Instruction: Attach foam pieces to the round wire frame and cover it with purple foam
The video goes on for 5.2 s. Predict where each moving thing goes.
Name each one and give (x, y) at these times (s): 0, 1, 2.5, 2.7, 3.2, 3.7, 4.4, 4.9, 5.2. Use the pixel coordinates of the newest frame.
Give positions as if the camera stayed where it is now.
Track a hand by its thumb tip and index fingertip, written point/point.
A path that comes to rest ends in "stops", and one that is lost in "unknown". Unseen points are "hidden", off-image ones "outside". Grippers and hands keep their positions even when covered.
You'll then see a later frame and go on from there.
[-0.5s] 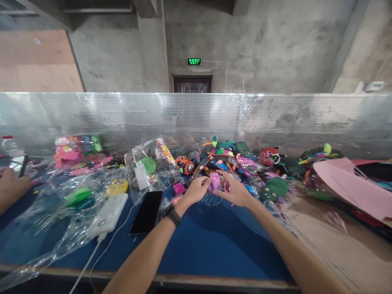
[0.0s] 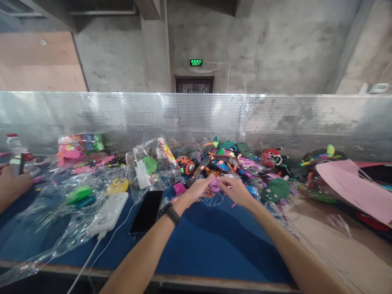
left hand: (213, 176)/(217, 187) (217, 178)/(219, 182) (215, 188)/(218, 185) (212, 182)/(213, 178) (218, 184)/(216, 179) (214, 183)/(215, 181) (214, 182)/(217, 181) (216, 185)/(217, 179) (219, 190)/(215, 179)
right hand: (218, 183)/(215, 184) (221, 192)/(210, 178) (215, 188)/(211, 183) (216, 186)/(215, 186) (221, 191)/(218, 189) (217, 182)/(215, 181) (217, 185)/(214, 183) (221, 180)/(219, 180) (221, 190)/(213, 179)

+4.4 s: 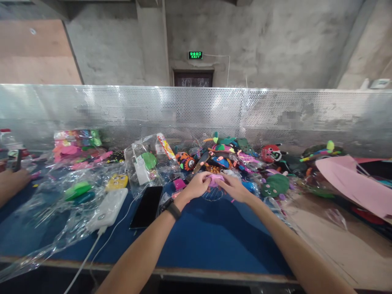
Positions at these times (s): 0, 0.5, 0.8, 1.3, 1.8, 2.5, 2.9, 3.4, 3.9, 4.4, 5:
left hand: (214, 178)/(217, 176) (216, 181)/(216, 175) (219, 186)/(215, 175) (216, 175)/(214, 181) (209, 172)/(208, 174) (216, 182)/(212, 173) (213, 175)/(213, 177) (215, 175)/(213, 176) (222, 181)/(227, 183) (219, 180)/(223, 183) (212, 172)/(210, 170)
right hand: (217, 180)/(214, 179) (221, 176)/(219, 176) (221, 185)/(213, 174) (217, 179)/(214, 179) (219, 180)/(217, 172) (213, 187)/(213, 182) (218, 177)/(220, 183) (214, 191)/(214, 170) (213, 185)/(209, 177) (216, 184)/(213, 176) (225, 171)/(220, 171)

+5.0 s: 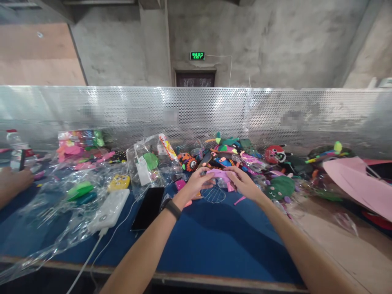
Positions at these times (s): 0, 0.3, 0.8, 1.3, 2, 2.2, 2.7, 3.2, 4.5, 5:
purple foam clay lump: (219, 174) (215, 177) (216, 182) (219, 182) (217, 180) (219, 177) (218, 179) stops
left hand: (214, 173)/(213, 172) (210, 170)/(207, 172) (215, 184)/(221, 181) (220, 179)/(219, 176) (217, 178)/(216, 181) (213, 176)/(212, 179) (219, 176)/(217, 171) (222, 181)/(218, 181) (225, 188)/(222, 193) (222, 186)/(213, 179)
right hand: (228, 172)/(223, 172) (221, 185)/(217, 177) (217, 191)/(215, 174) (221, 180)/(226, 189) (224, 178)/(220, 182) (230, 172)/(230, 180) (224, 180)/(218, 174) (215, 189)/(215, 172) (223, 181)/(217, 174) (217, 195)/(215, 176)

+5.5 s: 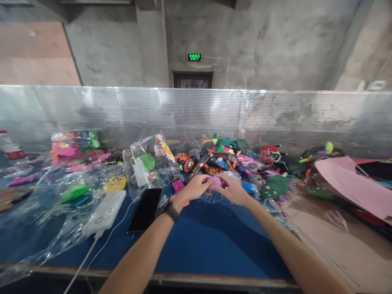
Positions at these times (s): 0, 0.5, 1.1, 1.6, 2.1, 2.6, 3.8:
left hand: (217, 180)/(217, 184) (208, 175)/(211, 175) (216, 178)/(212, 170) (215, 178)/(217, 179) (216, 177)/(216, 183) (207, 172)/(208, 176) (216, 178)/(215, 180)
right hand: (213, 186)/(212, 179) (226, 172)/(223, 174) (212, 190)/(212, 170) (214, 187)/(213, 174) (213, 185)/(211, 177) (223, 173)/(225, 180) (213, 188)/(211, 177)

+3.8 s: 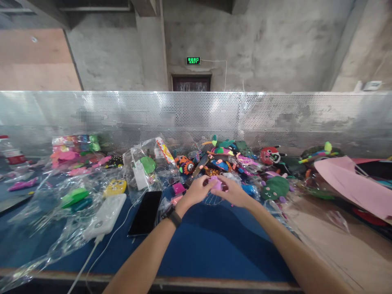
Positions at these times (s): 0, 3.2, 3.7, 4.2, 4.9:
right hand: (213, 190)/(211, 179) (206, 196)/(198, 175) (202, 196)/(197, 171) (203, 186)/(197, 165) (200, 193)/(196, 171)

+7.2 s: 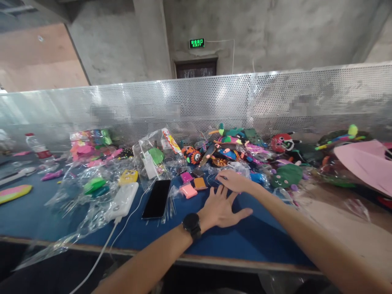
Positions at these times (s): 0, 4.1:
left hand: (249, 211)/(240, 192) (244, 217)/(241, 201)
right hand: (219, 177)/(217, 182) (201, 199)/(193, 191)

